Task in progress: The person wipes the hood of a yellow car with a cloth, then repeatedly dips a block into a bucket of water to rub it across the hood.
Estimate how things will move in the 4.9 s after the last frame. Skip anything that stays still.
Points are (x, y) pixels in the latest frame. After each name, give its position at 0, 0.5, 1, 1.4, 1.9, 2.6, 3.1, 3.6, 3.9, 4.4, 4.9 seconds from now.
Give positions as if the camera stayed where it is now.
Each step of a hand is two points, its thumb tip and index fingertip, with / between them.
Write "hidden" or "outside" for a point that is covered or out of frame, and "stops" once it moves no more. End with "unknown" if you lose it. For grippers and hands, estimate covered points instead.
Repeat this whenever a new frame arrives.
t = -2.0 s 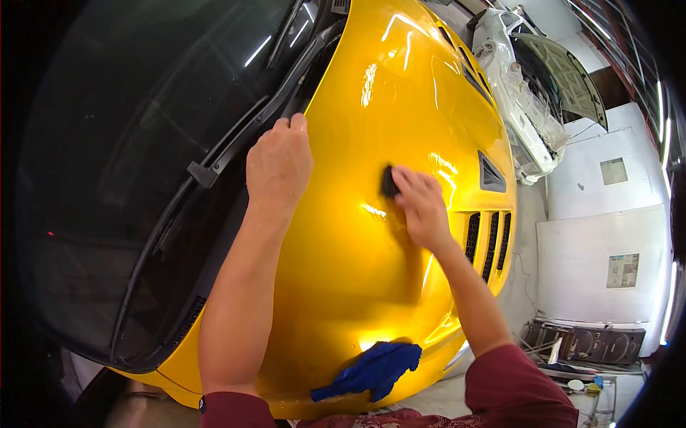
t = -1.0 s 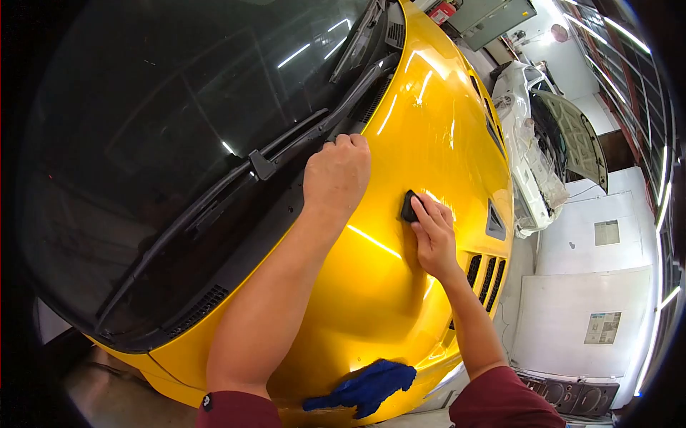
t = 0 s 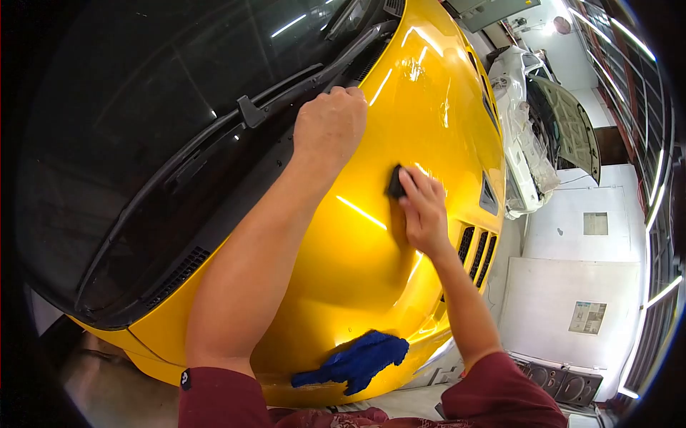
small black block: (397, 182) (407, 152) (444, 119) (455, 132) (452, 118) (439, 100) (424, 74) (413, 98) (411, 75) (403, 131) (415, 182)
left hand: (345, 105)/(342, 100) (349, 105)/(342, 103) (363, 106)/(353, 107) (363, 100)/(352, 104) (364, 101)/(355, 100) (359, 104)/(352, 103) (361, 108)/(351, 106) (359, 107)/(351, 106) (356, 104)/(346, 106) (354, 105)/(346, 106) (360, 108)/(350, 105)
right hand: (405, 198)/(399, 174) (414, 171)/(410, 145) (442, 135)/(443, 117) (456, 143)/(457, 127) (451, 134)/(454, 116) (438, 113)/(438, 94) (425, 92)/(426, 73) (417, 113)/(416, 94) (414, 88)/(415, 70) (406, 153)/(408, 126) (415, 202)/(420, 175)

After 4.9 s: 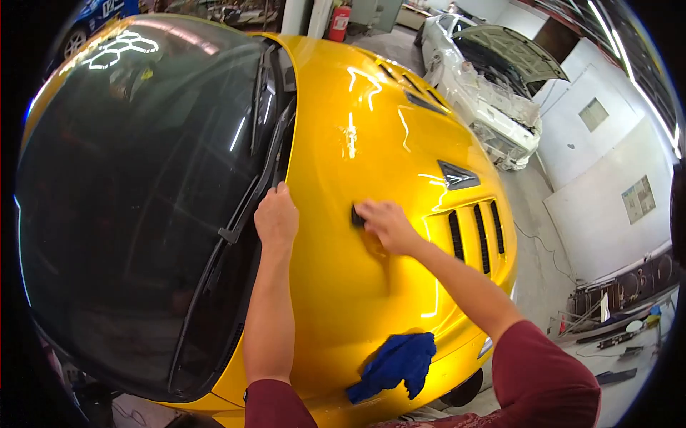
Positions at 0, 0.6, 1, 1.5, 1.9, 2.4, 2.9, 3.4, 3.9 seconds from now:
small black block: (359, 215) (413, 271) (443, 206) (410, 181) (413, 165) (408, 159) (406, 157) (414, 164) (390, 146)
left hand: (289, 194)/(284, 195) (404, 255)/(393, 241) (449, 202)/(428, 190) (414, 186)/(410, 177) (416, 169)/(412, 164) (412, 162)/(407, 157) (409, 153)/(404, 148) (418, 165)/(415, 161) (396, 147)/(389, 144)
right hand: (369, 228)/(359, 209) (424, 288)/(436, 251) (444, 239)/(454, 210) (473, 214)/(472, 208) (475, 218)/(476, 216) (476, 218)/(478, 215) (473, 220)/(474, 217) (471, 221)/(472, 219) (468, 223)/(470, 220)

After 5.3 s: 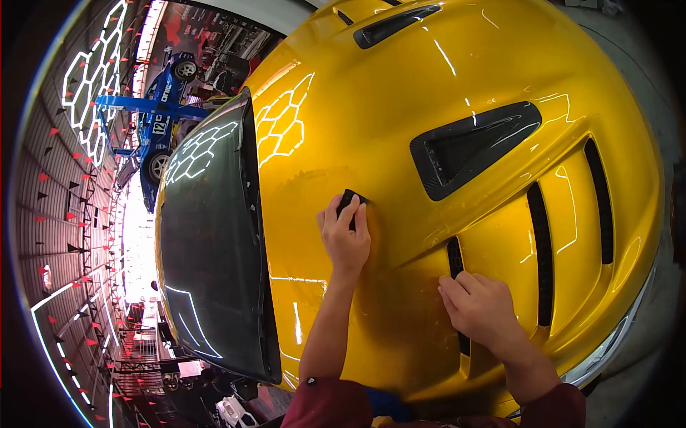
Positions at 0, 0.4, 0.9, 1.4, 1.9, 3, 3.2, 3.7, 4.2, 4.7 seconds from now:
small black block: (352, 207) (351, 193) (342, 178) (295, 186) (291, 201) (282, 210) (324, 286) (334, 286) (345, 285) (351, 262)
left hand: (361, 203)/(355, 194) (359, 193)/(353, 185) (339, 171)/(337, 169) (303, 186)/(300, 181) (296, 209)/(295, 200) (287, 212)/(282, 205) (331, 289)/(325, 276) (336, 299)/(337, 285) (342, 289)/(347, 280) (345, 276)/(353, 266)

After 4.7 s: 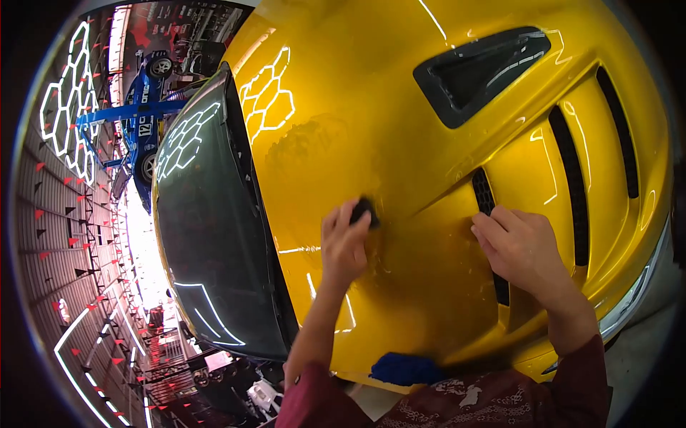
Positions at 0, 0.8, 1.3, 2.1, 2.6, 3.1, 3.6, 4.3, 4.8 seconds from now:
small black block: (363, 214) (361, 160) (367, 189) (369, 264) (370, 242) (360, 224) (355, 206) (349, 138) (349, 140)
left hand: (359, 231)/(366, 218) (356, 180)/(366, 166) (358, 208)/(369, 196) (360, 274)/(372, 268) (358, 249)/(373, 241) (352, 238)/(364, 225) (349, 221)/(357, 207) (345, 161)/(352, 145) (343, 162)/(351, 146)
right hand: (482, 233)/(486, 229) (482, 238)/(482, 232) (494, 205)/(497, 200) (497, 203)/(500, 196) (487, 215)/(492, 210) (488, 215)/(492, 211) (482, 227)/(490, 224) (484, 232)/(486, 227) (483, 233)/(486, 229)

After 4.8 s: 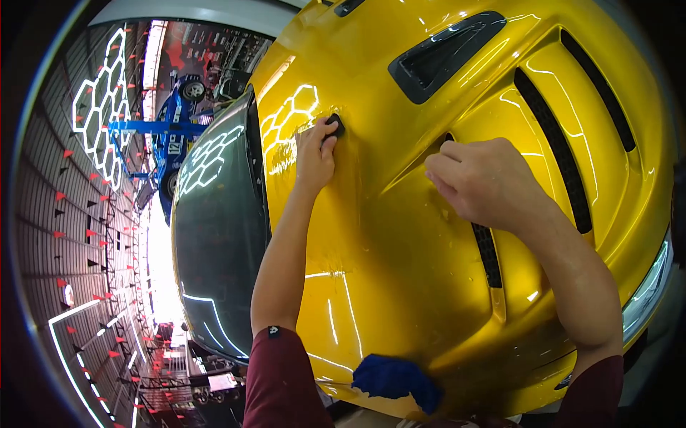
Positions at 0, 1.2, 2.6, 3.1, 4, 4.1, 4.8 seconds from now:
small black block: (333, 127) (344, 208) (339, 231) (349, 257) (282, 262) (285, 235) (309, 233)
left hand: (329, 147)/(335, 133) (334, 225)/(347, 214) (333, 234)/(342, 221) (341, 272)/(353, 264) (260, 266)/(271, 254) (243, 228)/(247, 220) (252, 209)/(254, 205)
right hand: (447, 183)/(450, 177) (443, 191)/(444, 186) (441, 198)/(439, 192) (430, 189)/(436, 183) (286, 274)/(278, 252) (291, 246)/(279, 224) (317, 246)/(305, 229)

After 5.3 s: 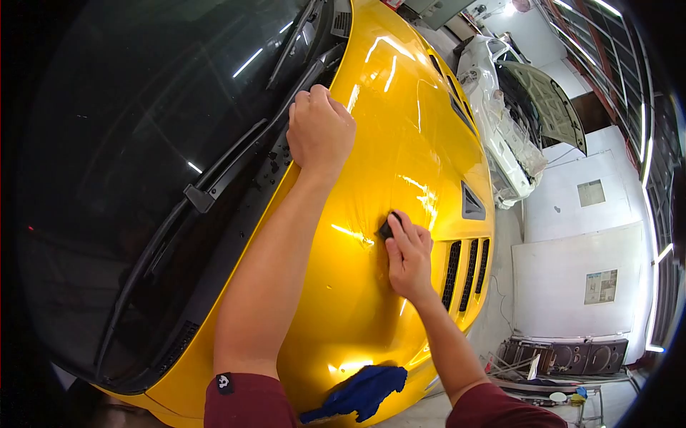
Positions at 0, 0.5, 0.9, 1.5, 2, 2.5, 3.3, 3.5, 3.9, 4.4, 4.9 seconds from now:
small black block: (390, 226) (386, 216) (378, 209) (373, 198) (366, 191) (360, 200) (384, 241) (387, 250) (357, 170) (355, 190) (368, 191)
left hand: (331, 100)/(328, 100) (328, 97)/(324, 98) (327, 98)/(318, 96) (309, 92)/(310, 94) (311, 95)/(311, 97) (315, 93)/(312, 93) (314, 92)/(311, 94) (307, 89)/(304, 91) (308, 93)/(309, 94) stops
right hand: (390, 231)/(391, 208) (387, 222)/(385, 198) (381, 225)/(379, 199) (377, 209)/(372, 188) (372, 202)/(363, 183) (366, 218)/(355, 196) (386, 254)/(378, 236) (390, 265)/(383, 246) (363, 183)/(357, 161) (362, 204)/(355, 179) (375, 208)/(368, 181)

